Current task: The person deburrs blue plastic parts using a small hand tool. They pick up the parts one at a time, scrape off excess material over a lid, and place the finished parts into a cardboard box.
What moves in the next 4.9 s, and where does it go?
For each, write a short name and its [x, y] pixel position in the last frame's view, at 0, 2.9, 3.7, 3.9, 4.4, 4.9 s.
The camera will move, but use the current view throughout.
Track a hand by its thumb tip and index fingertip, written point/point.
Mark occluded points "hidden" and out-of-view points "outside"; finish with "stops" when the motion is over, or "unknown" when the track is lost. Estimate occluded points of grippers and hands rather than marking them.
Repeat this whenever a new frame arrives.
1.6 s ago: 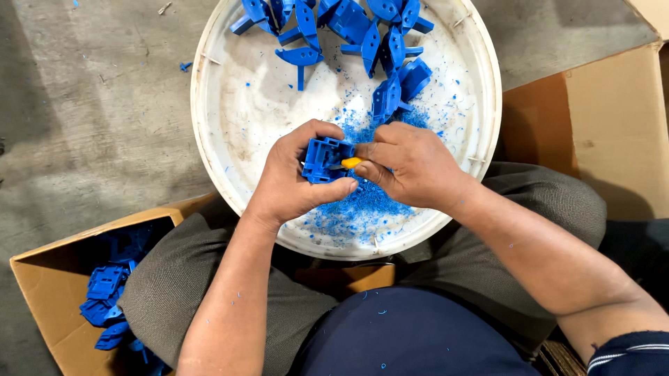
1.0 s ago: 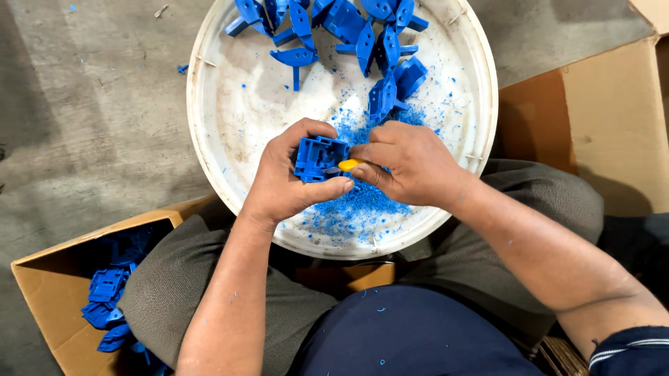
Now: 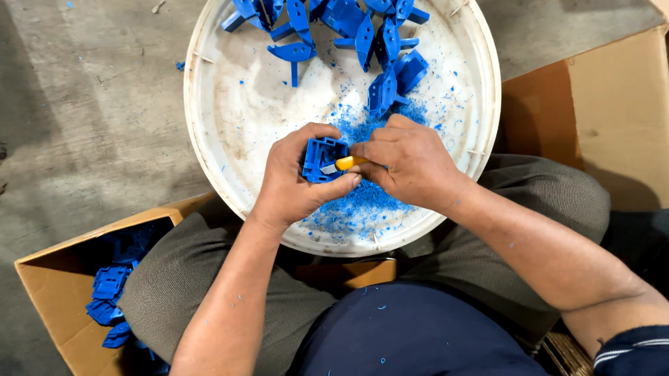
blue plastic part: [324, 161] [307, 176] [324, 211] [325, 211] [327, 211] [320, 206]
yellow utility knife: [347, 163] [354, 153] [342, 211] [343, 210] [344, 211] [361, 194]
left hand: [356, 182]/[340, 143] [322, 193]/[296, 167] [340, 223]/[323, 191] [340, 222]/[323, 190] [342, 225]/[326, 191] [349, 217]/[317, 186]
right hand: [359, 174]/[354, 156] [353, 171]/[348, 152] [346, 215]/[352, 212] [347, 216]/[356, 213] [348, 217]/[359, 215] [354, 206]/[355, 192]

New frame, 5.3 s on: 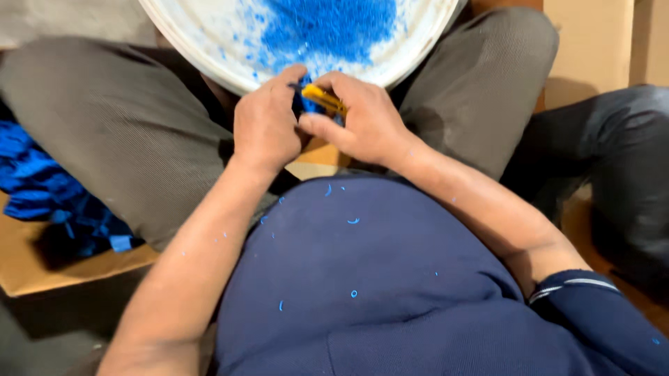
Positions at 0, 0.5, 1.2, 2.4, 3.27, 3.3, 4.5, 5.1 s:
blue plastic part: [305, 99] [313, 77] [291, 96] [297, 107] [308, 130] [309, 130] [314, 116] [296, 118]
yellow utility knife: [322, 99] [351, 83] [328, 97] [330, 100] [343, 121] [343, 121] [357, 90] [340, 105]
left hand: [317, 120]/[303, 69] [293, 60]/[301, 39] [293, 70]/[290, 73] [284, 68]/[295, 76] [303, 82]/[317, 98] [304, 82]/[317, 98] [321, 98]/[319, 81] [279, 71]/[282, 90]
right hand: [313, 124]/[321, 90] [343, 86]/[327, 75] [338, 99]/[328, 96] [337, 109]/[335, 95] [315, 135]/[349, 126] [315, 135]/[349, 126] [337, 96]/[335, 99] [317, 133]/[323, 104]

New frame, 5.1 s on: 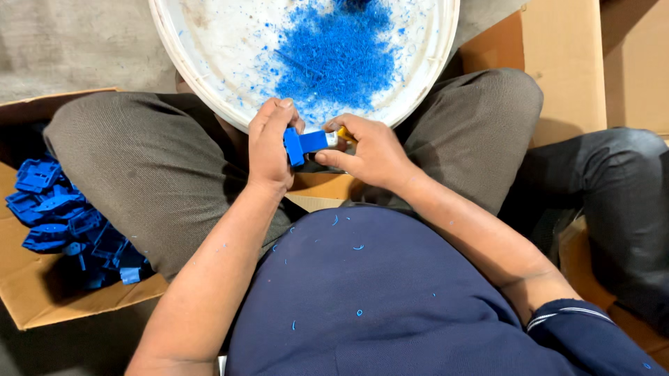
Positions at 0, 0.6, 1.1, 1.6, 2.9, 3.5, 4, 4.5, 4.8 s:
blue plastic part: [302, 145] [305, 149] [269, 116] hidden hidden hidden hidden hidden hidden
yellow utility knife: [342, 134] [338, 141] [356, 132] [354, 140] [339, 104] [316, 61] [325, 44] [352, 62] [377, 22]
white bucket with round lid: [304, 21] [304, 21] [304, 21] [304, 21] outside outside outside outside outside
left hand: [287, 105]/[289, 121] [293, 104]/[288, 122] [253, 78]/[249, 86] outside [235, 56]/[152, 39] [190, 39]/[118, 19] [232, 65]/[175, 37] [301, 143]/[291, 129] [325, 142]/[323, 114]
right hand: [321, 159]/[326, 133] [315, 159]/[344, 140] [340, 139]/[350, 131] [340, 152]/[342, 142] [324, 119]/[342, 105] [304, 81]/[314, 63] [337, 64]/[316, 47] [357, 80]/[343, 55] [376, 38]/[359, 31]

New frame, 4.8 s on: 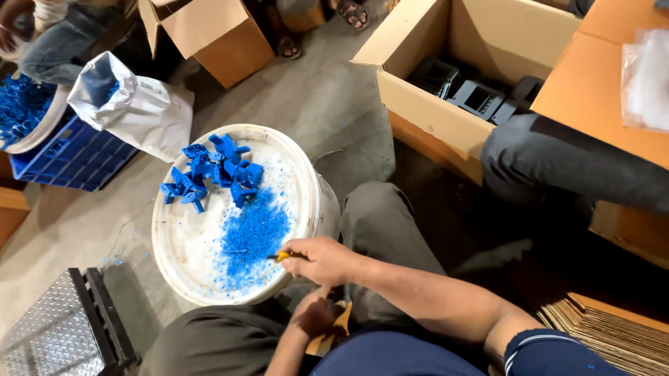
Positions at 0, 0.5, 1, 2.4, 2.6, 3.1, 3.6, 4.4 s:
yellow utility knife: [286, 255] [294, 250] [336, 226] [343, 264] [335, 264] [332, 278] [384, 295] [325, 222]
white bucket with round lid: [236, 214] [236, 214] [236, 214] [236, 214] [236, 214] [253, 231] [305, 252] [300, 246]
left hand: [345, 304]/[336, 284] [328, 302]/[312, 294] [332, 337]/[322, 325] [388, 311]/[378, 291] [347, 318]/[332, 294] [316, 338]/[293, 319] [380, 369]/[364, 338] [336, 348]/[330, 341]
right hand: [287, 265]/[284, 262] [294, 261]/[293, 256] [327, 233]/[325, 232] [339, 273]/[337, 263] [335, 278]/[332, 267] [336, 287]/[332, 277] [393, 296]/[392, 294] [316, 230]/[323, 220]

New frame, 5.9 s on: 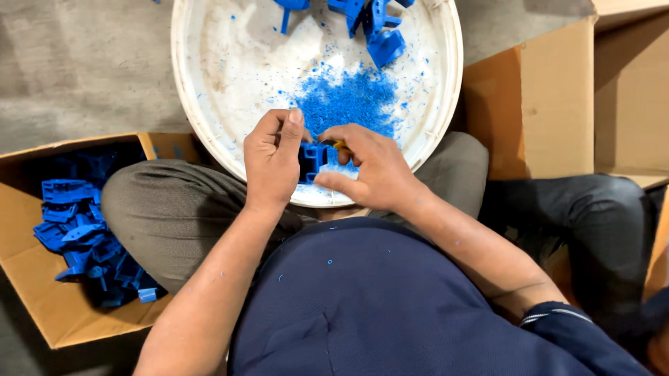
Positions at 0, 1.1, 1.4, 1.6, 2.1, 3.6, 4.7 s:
yellow utility knife: [341, 148] [331, 169] [333, 181] [339, 166] [341, 149] [342, 154] [340, 154]
left hand: [296, 116]/[305, 130] [307, 121]/[301, 131] [305, 121]/[298, 129] [296, 118]/[299, 124] [294, 126]/[306, 142] [301, 128]/[308, 143] [304, 128]/[309, 147]
right hand: [319, 181]/[324, 140] [306, 197]/[338, 177] [308, 195]/[342, 184] [317, 178]/[339, 173] [315, 182]/[345, 156] [315, 182]/[340, 160] [312, 187]/[343, 160]

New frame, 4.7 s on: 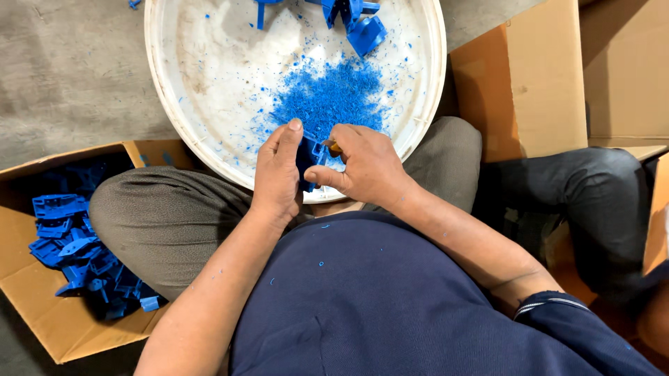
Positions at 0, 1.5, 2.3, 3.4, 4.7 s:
blue plastic part: [310, 160] [311, 149] [313, 149] [303, 147] [308, 153]
left hand: [294, 123]/[301, 142] [289, 122]/[294, 149] [300, 137]/[291, 140] [296, 127]/[299, 134] [300, 123]/[301, 145]
right hand: [306, 182]/[337, 153] [307, 170]/[330, 145] [311, 168]/[334, 157] [311, 167]/[334, 148] [304, 192]/[332, 158]

